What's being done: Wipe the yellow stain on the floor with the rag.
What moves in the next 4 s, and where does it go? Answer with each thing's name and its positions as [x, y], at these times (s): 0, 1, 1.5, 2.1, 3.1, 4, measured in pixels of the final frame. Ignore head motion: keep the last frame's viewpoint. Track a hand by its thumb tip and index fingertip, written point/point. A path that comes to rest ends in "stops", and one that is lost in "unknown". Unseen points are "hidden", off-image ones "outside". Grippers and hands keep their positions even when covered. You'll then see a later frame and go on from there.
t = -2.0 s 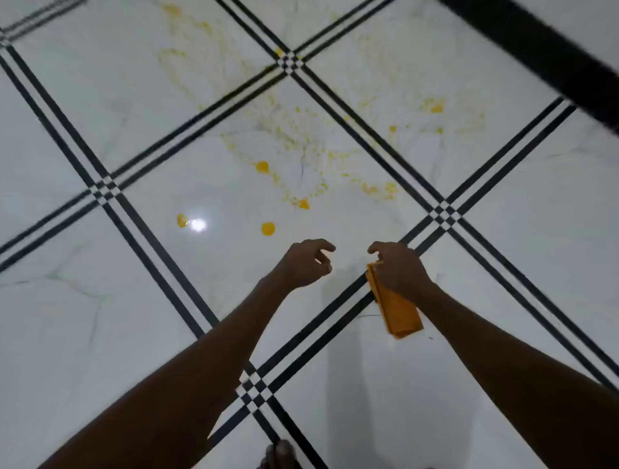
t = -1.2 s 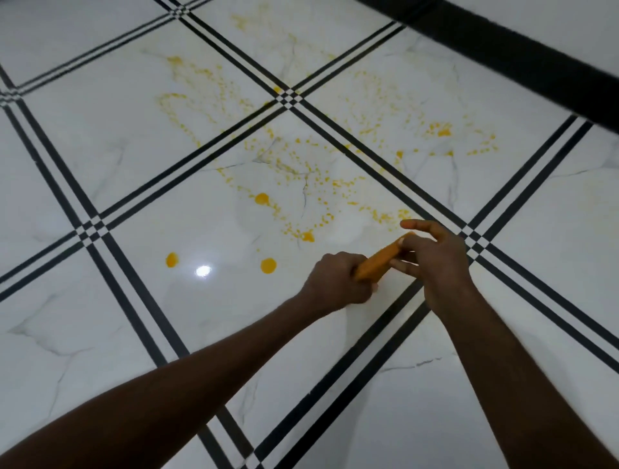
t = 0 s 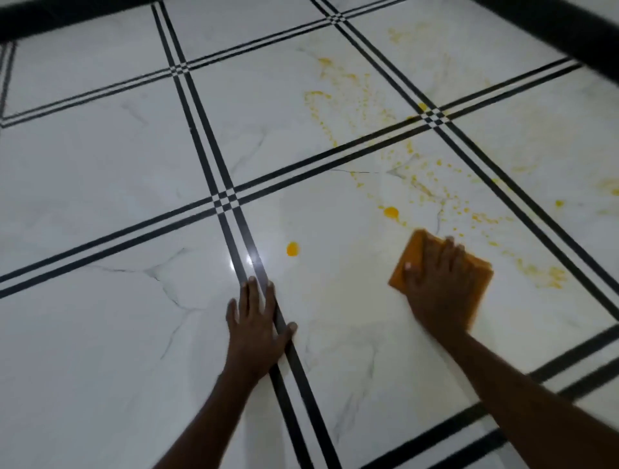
orange rag: [441, 278] [325, 195] [337, 191] [294, 266] [373, 208] [354, 158]
left hand: [290, 321]/[266, 283] [240, 282]/[228, 255] [240, 281]/[228, 254] [242, 281]/[228, 254] [324, 206]/[309, 182] [324, 208]/[308, 183]
right hand: [411, 267]/[433, 242] [302, 195]/[310, 172] [312, 189]/[325, 165] [267, 286]/[262, 250] [346, 217]/[345, 184] [334, 162]/[332, 142]

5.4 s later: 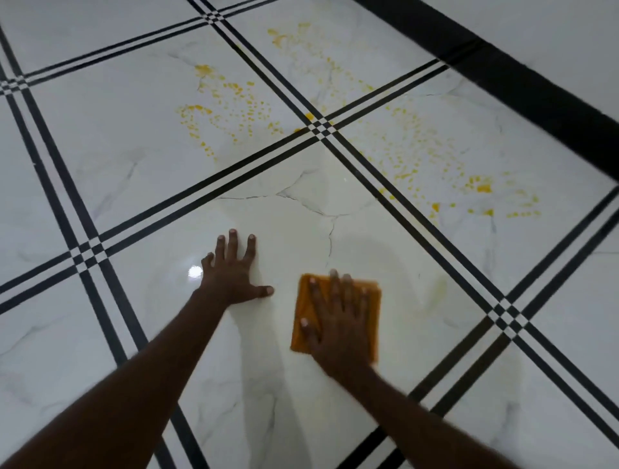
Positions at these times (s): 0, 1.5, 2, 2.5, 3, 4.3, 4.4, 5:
orange rag: [337, 318] [348, 300] [436, 269] [417, 264] [380, 228] [433, 253] [498, 242] [528, 233]
left hand: [272, 288]/[249, 232] [270, 286]/[249, 234] [313, 307]/[295, 244] [314, 308]/[295, 244] [311, 308]/[295, 244] [378, 239]/[371, 197] [390, 242]/[388, 200] [362, 247]/[364, 194]
right hand: [303, 318]/[315, 276] [324, 294]/[350, 261] [408, 253]/[437, 237] [388, 264]/[404, 234] [382, 219]/[381, 195] [421, 252]/[439, 221] [483, 236]/[509, 220] [514, 219]/[545, 215]

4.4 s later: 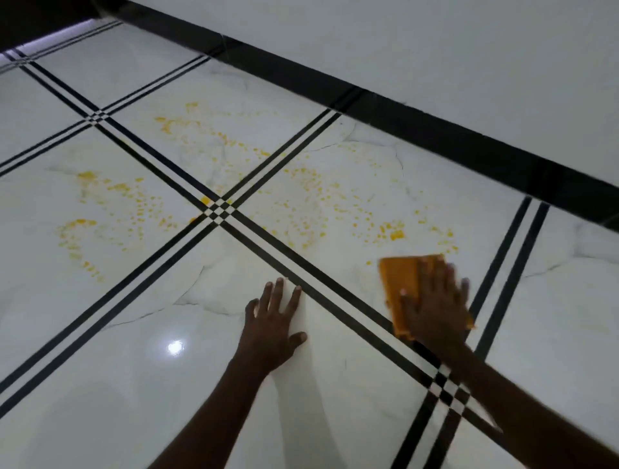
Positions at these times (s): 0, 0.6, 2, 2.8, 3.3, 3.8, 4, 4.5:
orange rag: [424, 295] [451, 276] [294, 284] [295, 186] [358, 204] [375, 169] [335, 196] [358, 188]
left hand: [307, 330]/[295, 282] [278, 344]/[270, 281] [222, 311]/[203, 251] [223, 306]/[205, 248] [277, 254]/[267, 196] stops
right hand: [406, 293]/[429, 267] [432, 267]/[462, 252] [274, 287]/[283, 252] [277, 183]/[295, 167] [344, 197]/[367, 184] [362, 160]/[388, 156] [320, 190]/[345, 175] [342, 182]/[369, 174]

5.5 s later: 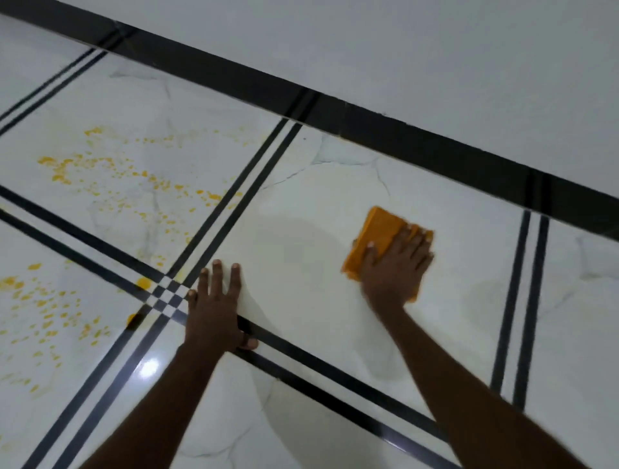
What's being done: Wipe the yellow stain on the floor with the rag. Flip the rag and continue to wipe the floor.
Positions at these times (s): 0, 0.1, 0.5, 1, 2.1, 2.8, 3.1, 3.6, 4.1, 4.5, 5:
orange rag: [390, 253] [340, 260] [459, 282] [474, 296] [359, 280] [230, 326] [237, 271] [219, 303] [225, 326] [60, 217] outside
left hand: [258, 339]/[230, 260] [258, 340]/[232, 260] [305, 318]/[276, 257] [310, 331]/[283, 265] [183, 389]/[156, 332] [193, 398]/[152, 325] [189, 397]/[133, 360] [167, 423]/[134, 361] [141, 394]/[127, 365] outside outside
right hand: [373, 244]/[409, 232] [321, 256]/[355, 233] [447, 268]/[484, 263] [463, 283]/[501, 275] [338, 281]/[368, 253] [206, 337]/[220, 286] [208, 280]/[239, 243] [188, 315]/[217, 269] [207, 291]/[208, 288] [59, 221]/[52, 212] outside

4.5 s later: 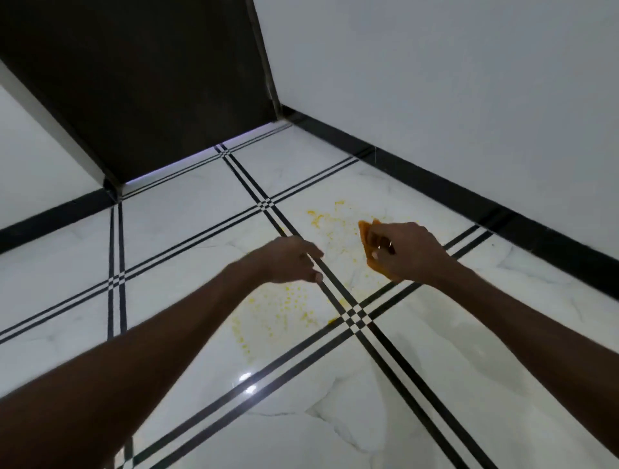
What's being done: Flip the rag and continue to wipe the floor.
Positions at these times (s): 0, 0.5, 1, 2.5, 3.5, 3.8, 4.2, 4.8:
orange rag: [376, 250] [303, 252] [278, 252] [327, 305] [279, 301] [267, 306] [248, 293] [265, 368]
left hand: [320, 278]/[321, 256] [290, 213]/[287, 200] [275, 206]/[276, 203] [302, 254]/[295, 246] [254, 290]/[256, 277] [235, 288]/[236, 279] [216, 293]/[221, 285] [185, 352]/[171, 335]
right hand: [376, 252]/[373, 247] [300, 203]/[297, 203] [296, 233]/[303, 234] [327, 259]/[346, 237] [316, 271]/[306, 272] [296, 271]/[294, 267] [273, 272]/[269, 273] [257, 373]/[269, 343]

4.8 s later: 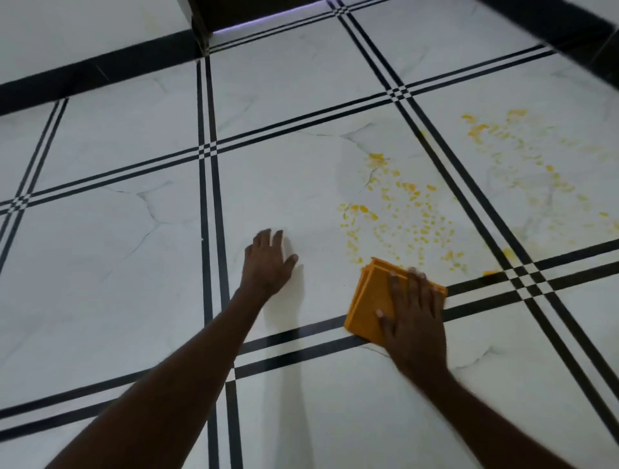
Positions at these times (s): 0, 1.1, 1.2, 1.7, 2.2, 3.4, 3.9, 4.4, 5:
orange rag: [393, 305] [360, 253] [336, 272] [331, 215] [337, 205] [421, 253] [424, 264] [401, 218] [484, 245]
left hand: [293, 256]/[277, 231] [279, 227]/[263, 208] [288, 213]/[274, 192] [288, 213]/[274, 192] [289, 215]/[274, 193] [289, 213]/[275, 196] [333, 204]/[322, 185] [334, 204]/[323, 184] [380, 209]/[368, 184]
right hand: [383, 308]/[400, 276] [343, 260]/[362, 230] [316, 284]/[328, 246] [315, 226]/[324, 192] [324, 211]/[341, 183] [403, 255]/[427, 225] [403, 267]/[434, 238] [386, 219]/[409, 194] [467, 239]/[507, 225]

